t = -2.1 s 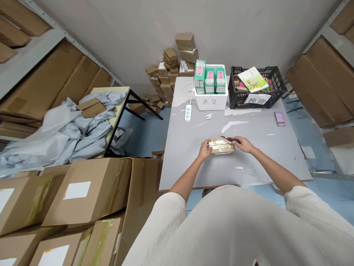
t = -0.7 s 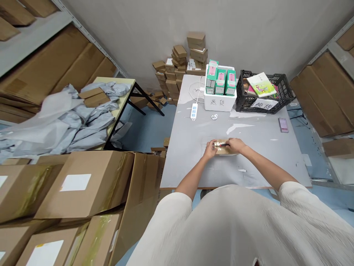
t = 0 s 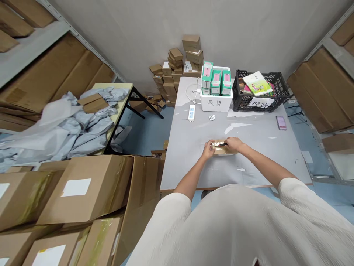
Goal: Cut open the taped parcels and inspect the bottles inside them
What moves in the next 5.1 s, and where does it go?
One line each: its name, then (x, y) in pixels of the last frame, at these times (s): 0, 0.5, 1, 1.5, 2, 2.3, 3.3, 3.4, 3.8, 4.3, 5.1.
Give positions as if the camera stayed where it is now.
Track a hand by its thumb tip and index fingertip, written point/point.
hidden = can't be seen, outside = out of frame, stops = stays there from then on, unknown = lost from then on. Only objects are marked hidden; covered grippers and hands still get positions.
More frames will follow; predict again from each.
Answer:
red and black utility knife: (223, 145) (223, 144) (226, 145) (237, 144) (238, 144) (240, 144) (249, 144) (249, 144) (246, 144) (240, 146) (240, 149)
left hand: (215, 149)/(214, 141) (215, 149)/(214, 141) (215, 149)/(214, 141) (214, 149)/(213, 141) (226, 153)/(229, 148) (226, 153)/(229, 148) (231, 154)/(230, 147) (231, 154)/(230, 147) (228, 153)/(229, 148) (224, 154)/(227, 148) (224, 155)/(227, 149)
right hand: (226, 145)/(226, 146) (226, 145)/(225, 146) (228, 146)/(228, 146) (240, 144)/(239, 144) (240, 144)/(240, 144) (244, 144)/(243, 144) (251, 145)/(250, 146) (251, 145)/(251, 146) (248, 146)/(247, 146) (242, 146)/(239, 146) (242, 151)/(243, 152)

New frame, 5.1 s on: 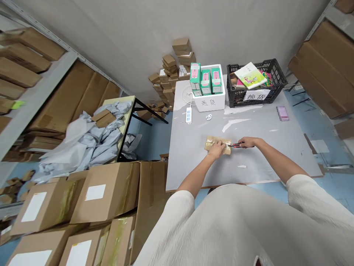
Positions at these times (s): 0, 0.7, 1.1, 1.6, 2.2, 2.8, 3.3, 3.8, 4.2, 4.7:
red and black utility knife: (237, 146) (241, 148) (242, 149) (244, 144) (239, 146) (238, 147) (237, 146) (244, 138) (230, 136) (229, 142)
left hand: (222, 153)/(225, 147) (223, 153)/(225, 147) (223, 151)/(224, 145) (222, 144)/(223, 138) (222, 143)/(223, 138) (222, 141)/(224, 136) (222, 142)/(223, 136) (222, 144)/(223, 137) (221, 151)/(220, 140) (214, 145)/(216, 143)
right hand: (239, 148)/(241, 148) (238, 150)/(240, 151) (238, 150)/(239, 151) (242, 145)/(243, 146) (240, 149)/(236, 144) (239, 148)/(236, 143) (239, 148)/(236, 142) (246, 142)/(244, 136) (230, 140)/(229, 137) (228, 145)/(228, 143)

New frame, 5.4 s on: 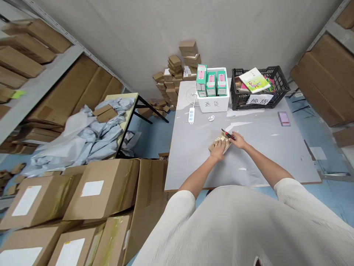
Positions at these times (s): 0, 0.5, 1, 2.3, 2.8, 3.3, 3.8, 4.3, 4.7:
red and black utility knife: (230, 136) (232, 141) (241, 142) (240, 149) (241, 149) (239, 149) (238, 150) (236, 149) (240, 145)
left hand: (222, 157)/(225, 142) (223, 152)/(224, 144) (226, 152)/(225, 145) (224, 155)/(226, 148) (225, 155)/(226, 146) (222, 147)/(224, 139) (223, 145)/(225, 139) stops
right hand: (229, 139)/(229, 137) (230, 144)/(230, 143) (239, 145)/(241, 145) (238, 152)/(240, 152) (238, 150)/(241, 151) (240, 151)/(237, 149) (238, 153)/(236, 148) (237, 153)/(235, 148) (241, 148)/(240, 143)

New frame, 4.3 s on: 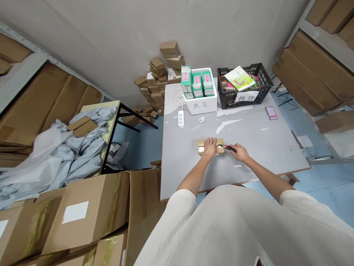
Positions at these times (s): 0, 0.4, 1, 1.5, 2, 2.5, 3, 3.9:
red and black utility knife: (230, 148) (233, 143) (238, 142) stops
left hand: (216, 144)/(217, 138) (216, 144)/(217, 139) (212, 150)/(214, 144) (210, 153)/(213, 146) (204, 152)/(201, 142) (203, 153)/(200, 146) (202, 154)/(200, 144) (203, 154)/(203, 156)
right hand: (231, 151)/(229, 146) (235, 146)/(233, 141) (239, 146)/(240, 143) (237, 146)/(240, 144) (222, 143)/(221, 137) (221, 146)/(220, 139) (221, 144)/(221, 141) (222, 141)/(222, 137)

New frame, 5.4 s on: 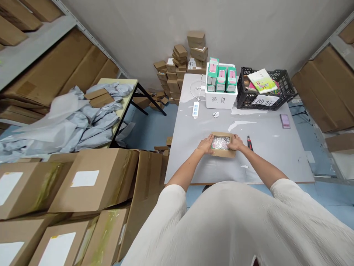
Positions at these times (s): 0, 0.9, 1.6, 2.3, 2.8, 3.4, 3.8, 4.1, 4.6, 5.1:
small taped cardboard parcel: (222, 145) (223, 144) (223, 143) (223, 142) (223, 142) (224, 142) (227, 143) (227, 143) (230, 145) (225, 146)
green and white bottle box: hidden (224, 144) (221, 144) (221, 145) (223, 146) (224, 145) (226, 147) (226, 146) (221, 143) (217, 136)
right hand: (229, 145)/(231, 137) (239, 141)/(236, 137) (217, 148)/(216, 148) (216, 149)/(215, 143) (216, 151)/(213, 141) (216, 151)/(215, 142) (219, 153)/(217, 143) (220, 153)/(218, 142) (224, 149)/(221, 139) (219, 139)/(217, 127)

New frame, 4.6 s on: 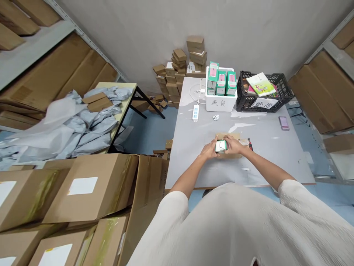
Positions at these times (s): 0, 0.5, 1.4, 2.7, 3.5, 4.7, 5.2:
small taped cardboard parcel: (232, 148) (226, 149) (220, 132) (222, 127) stops
green and white bottle box: (222, 146) (218, 139) (230, 148) (223, 151) stops
left hand: (219, 156)/(217, 135) (216, 155)/(215, 140) (213, 141)/(211, 133) (218, 155)/(220, 146) unknown
right hand: (225, 152)/(222, 142) (221, 142)/(219, 130) (233, 151)/(233, 142) (230, 156)/(232, 145) (229, 155)/(229, 144) (225, 157)/(220, 149) (227, 155)/(224, 149)

